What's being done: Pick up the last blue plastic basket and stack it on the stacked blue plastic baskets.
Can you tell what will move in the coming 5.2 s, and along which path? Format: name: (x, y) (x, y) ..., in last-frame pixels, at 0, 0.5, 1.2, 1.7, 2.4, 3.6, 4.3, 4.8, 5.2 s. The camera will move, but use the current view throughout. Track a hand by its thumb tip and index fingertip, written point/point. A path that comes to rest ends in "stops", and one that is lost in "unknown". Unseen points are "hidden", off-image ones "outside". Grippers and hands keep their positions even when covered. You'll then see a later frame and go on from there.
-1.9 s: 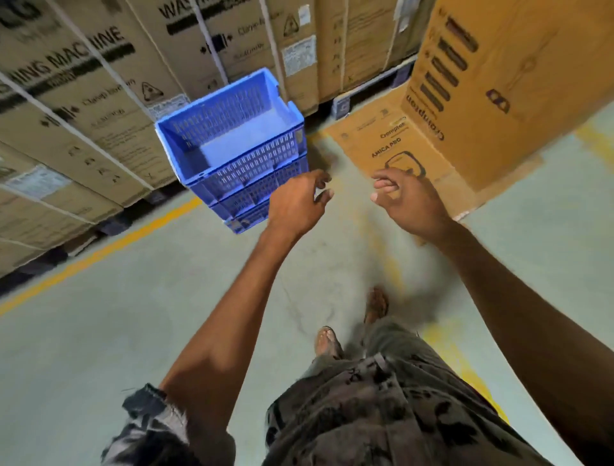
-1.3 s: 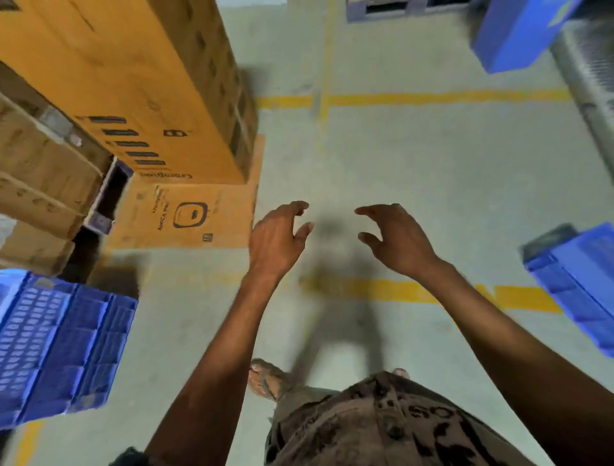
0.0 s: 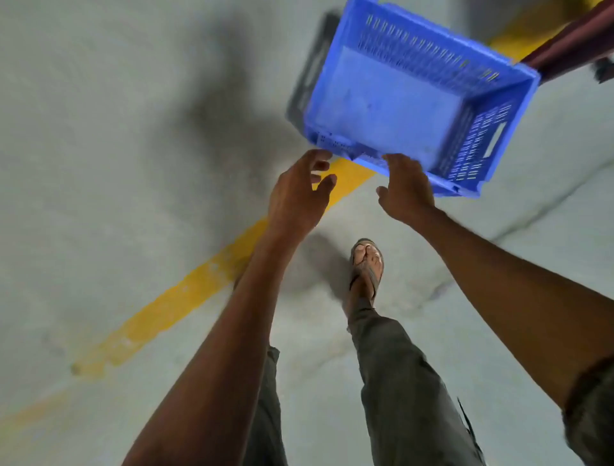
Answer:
blue plastic basket: (414, 101) (413, 110) (275, 223) outside outside outside outside outside outside
left hand: (335, 180)/(332, 162) (345, 167)/(341, 148) (103, 295)/(20, 218) unknown
right hand: (382, 191)/(391, 162) (395, 170)/(389, 150) (357, 244)/(320, 153) unknown

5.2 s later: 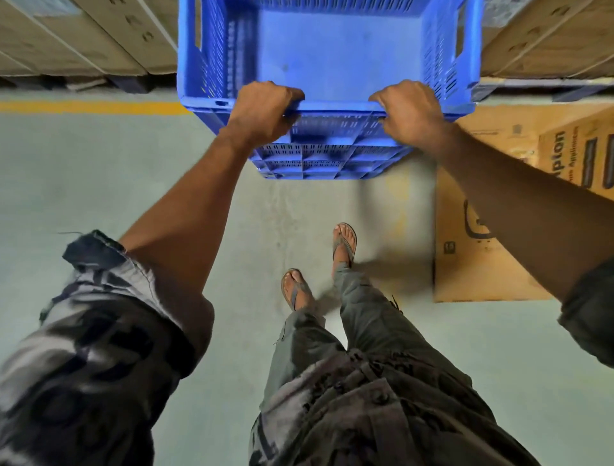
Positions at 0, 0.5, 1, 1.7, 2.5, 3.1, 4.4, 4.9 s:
blue plastic basket: (329, 53) (330, 65) (329, 68) (339, 92) (344, 58) (344, 69) (346, 28) (346, 28)
left hand: (292, 113)/(287, 108) (297, 113)/(292, 105) (288, 120)/(287, 101) (297, 113)/(291, 107) (309, 135)/(307, 71) (274, 191)/(265, 113) (269, 14)/outside (321, 90)/(299, 40)
right hand: (393, 118)/(377, 106) (397, 118)/(382, 110) (395, 120)/(391, 98) (418, 116)/(416, 115) (371, 135)/(387, 103) (402, 195)/(423, 122) (321, 33)/(336, 1) (317, 89)/(345, 42)

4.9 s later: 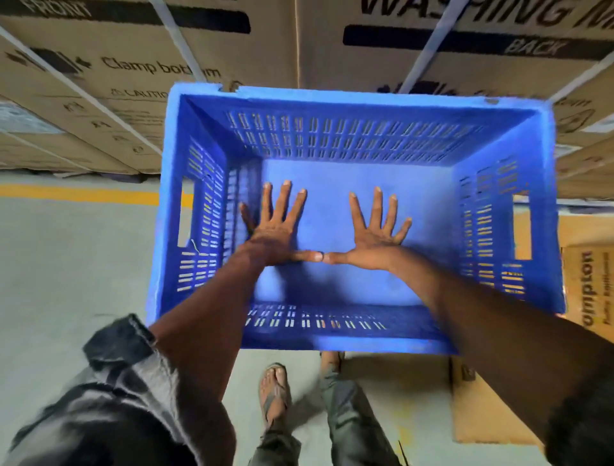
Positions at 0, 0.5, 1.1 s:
left hand: (324, 253)/(300, 190) (230, 178)/(225, 132) (188, 298)/(152, 228)
right hand: (319, 254)/(355, 193) (331, 137)/(327, 94) (248, 375)/(261, 307)

